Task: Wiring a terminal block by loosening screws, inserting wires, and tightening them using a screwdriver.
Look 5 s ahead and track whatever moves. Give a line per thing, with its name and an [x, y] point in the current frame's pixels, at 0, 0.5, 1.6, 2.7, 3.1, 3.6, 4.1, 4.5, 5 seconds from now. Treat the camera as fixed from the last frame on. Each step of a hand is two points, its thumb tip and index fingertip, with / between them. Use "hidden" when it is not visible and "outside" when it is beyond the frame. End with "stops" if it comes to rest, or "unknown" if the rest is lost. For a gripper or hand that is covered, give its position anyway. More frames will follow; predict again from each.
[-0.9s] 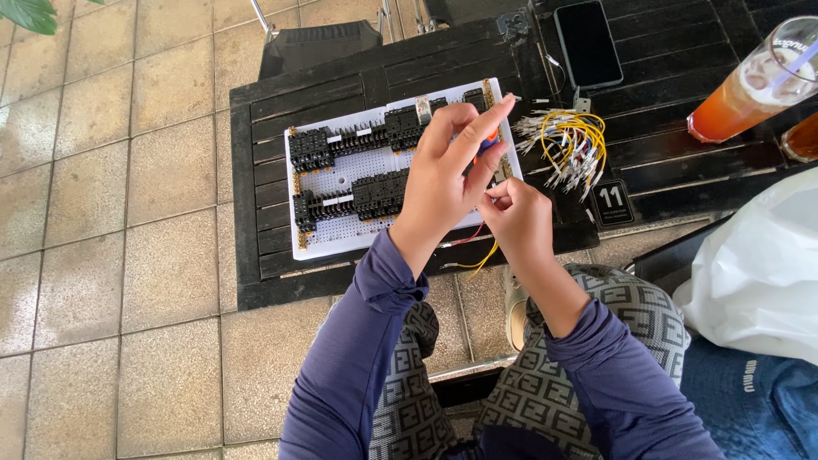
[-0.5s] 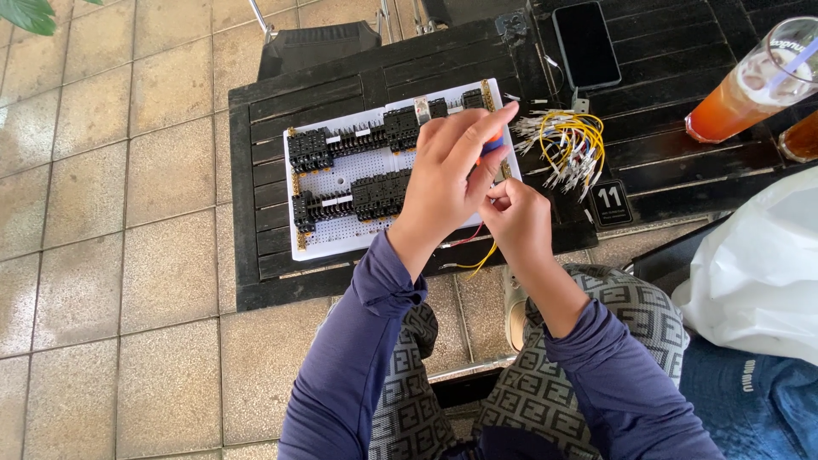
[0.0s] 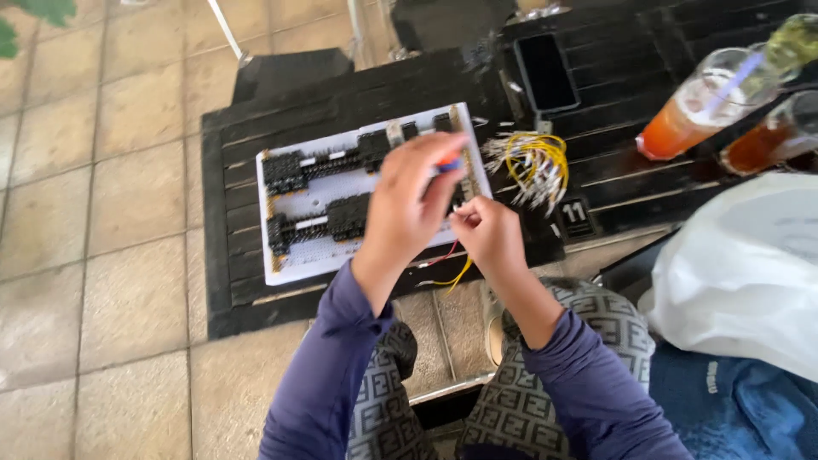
blue and orange screwdriver: [449, 166] [395, 182] [426, 224] [326, 193] [358, 192] [363, 187] [381, 183] [390, 187] [411, 190]
short red wire: [449, 254] [434, 254] [434, 254] [434, 254] [434, 254] [413, 266] [439, 241] [446, 246] [447, 246]
short yellow wire: hidden hidden [484, 192] [538, 143] hidden hidden hidden hidden hidden
left hand: [458, 169]/[461, 139] [388, 174]/[382, 144] [459, 213]/[455, 210] [337, 185]/[321, 143] [369, 180]/[339, 144] [379, 179]/[354, 144] [399, 177]/[378, 142] [409, 181]/[391, 146] [435, 187]/[419, 154]
right hand: [454, 219]/[459, 217] [516, 169]/[517, 171] [505, 178]/[501, 190] [534, 158]/[534, 150] [450, 249]/[441, 241] [431, 260]/[428, 261] [443, 239]/[447, 237] [452, 232]/[452, 233] [451, 230]/[453, 233]

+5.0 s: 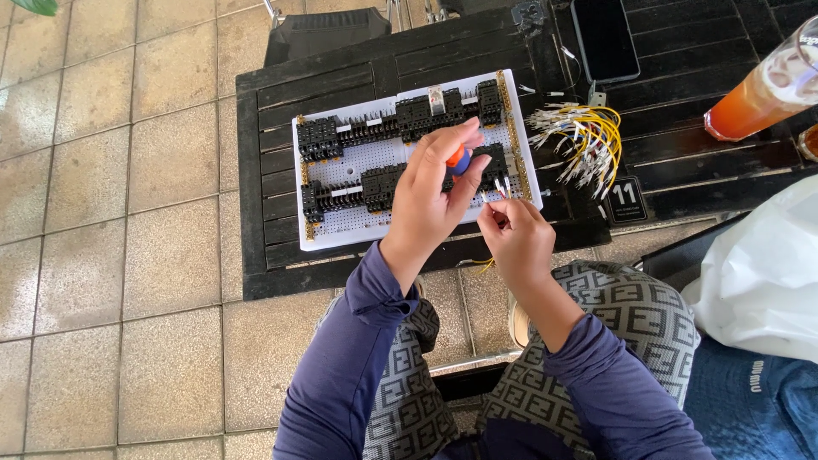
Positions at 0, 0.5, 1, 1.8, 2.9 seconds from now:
blue and orange screwdriver: [460, 161] [476, 164] [475, 164] [490, 163] [485, 161]
left hand: [486, 159]/[473, 122] [499, 160]/[491, 126] [503, 158]/[494, 123] [497, 165]/[510, 121] [504, 149]/[502, 107]

